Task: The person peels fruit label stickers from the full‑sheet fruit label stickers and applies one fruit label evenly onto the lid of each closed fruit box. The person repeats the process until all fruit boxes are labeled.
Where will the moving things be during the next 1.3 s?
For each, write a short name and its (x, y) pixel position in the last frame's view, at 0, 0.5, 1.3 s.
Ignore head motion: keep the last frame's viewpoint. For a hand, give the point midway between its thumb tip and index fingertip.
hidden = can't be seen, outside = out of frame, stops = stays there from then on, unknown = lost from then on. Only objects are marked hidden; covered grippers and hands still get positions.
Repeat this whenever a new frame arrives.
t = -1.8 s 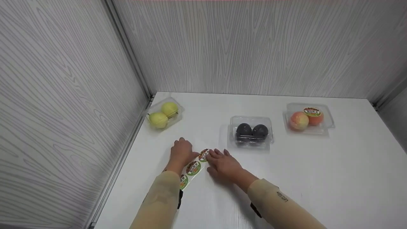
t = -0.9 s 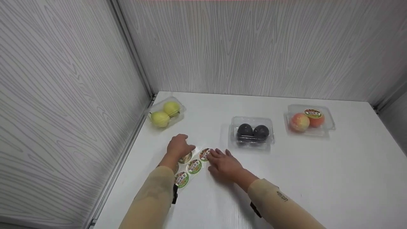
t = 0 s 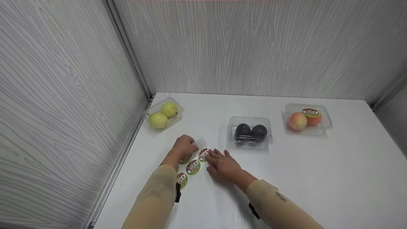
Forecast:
sheet of oval fruit stickers: (188, 163) (187, 160) (200, 149)
oval fruit label sticker: (204, 155) (205, 151) (219, 141)
left hand: (193, 143) (193, 140) (206, 133)
right hand: (205, 158) (207, 149) (225, 134)

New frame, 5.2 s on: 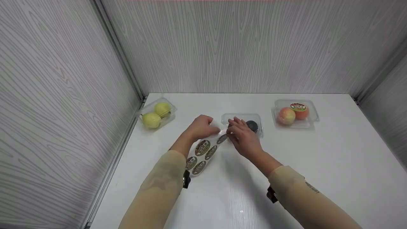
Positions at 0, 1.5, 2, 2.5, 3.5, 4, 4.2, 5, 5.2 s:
sheet of oval fruit stickers: (206, 150) (206, 154) (195, 160) (191, 165) (186, 163) stops
oval fruit label sticker: (223, 138) (229, 135) (229, 135) (231, 135) (233, 134) (239, 132) (242, 132) (245, 130) (245, 129)
left hand: (214, 128) (198, 129) (194, 133) (191, 135) (185, 137) (208, 129) (214, 128) (233, 124) (233, 124)
right hand: (225, 132) (225, 135) (226, 136) (227, 136) (234, 134) (242, 132) (246, 131) (250, 128) (250, 127)

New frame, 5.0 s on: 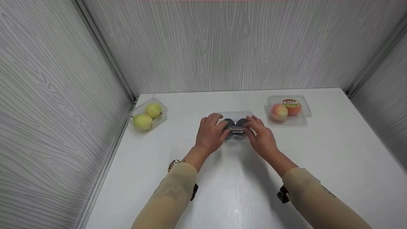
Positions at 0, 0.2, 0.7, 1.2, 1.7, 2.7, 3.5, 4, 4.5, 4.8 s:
oval fruit label sticker: (237, 128) (237, 128) (237, 128) (236, 124) (237, 126) (239, 119) stops
left hand: (225, 123) (225, 123) (226, 124) (226, 122) (226, 121) (227, 111) stops
right hand: (242, 126) (242, 126) (242, 125) (242, 120) (243, 121) (245, 114) stops

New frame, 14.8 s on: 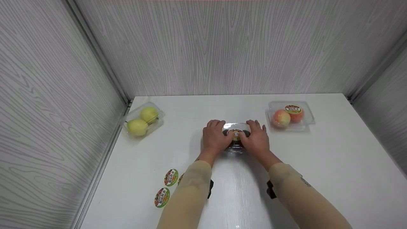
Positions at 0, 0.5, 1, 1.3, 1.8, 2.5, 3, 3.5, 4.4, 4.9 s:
right hand: (241, 124) (241, 125) (240, 125) (241, 126) (241, 126) (243, 124) (242, 124) (241, 125) (243, 122) (246, 134)

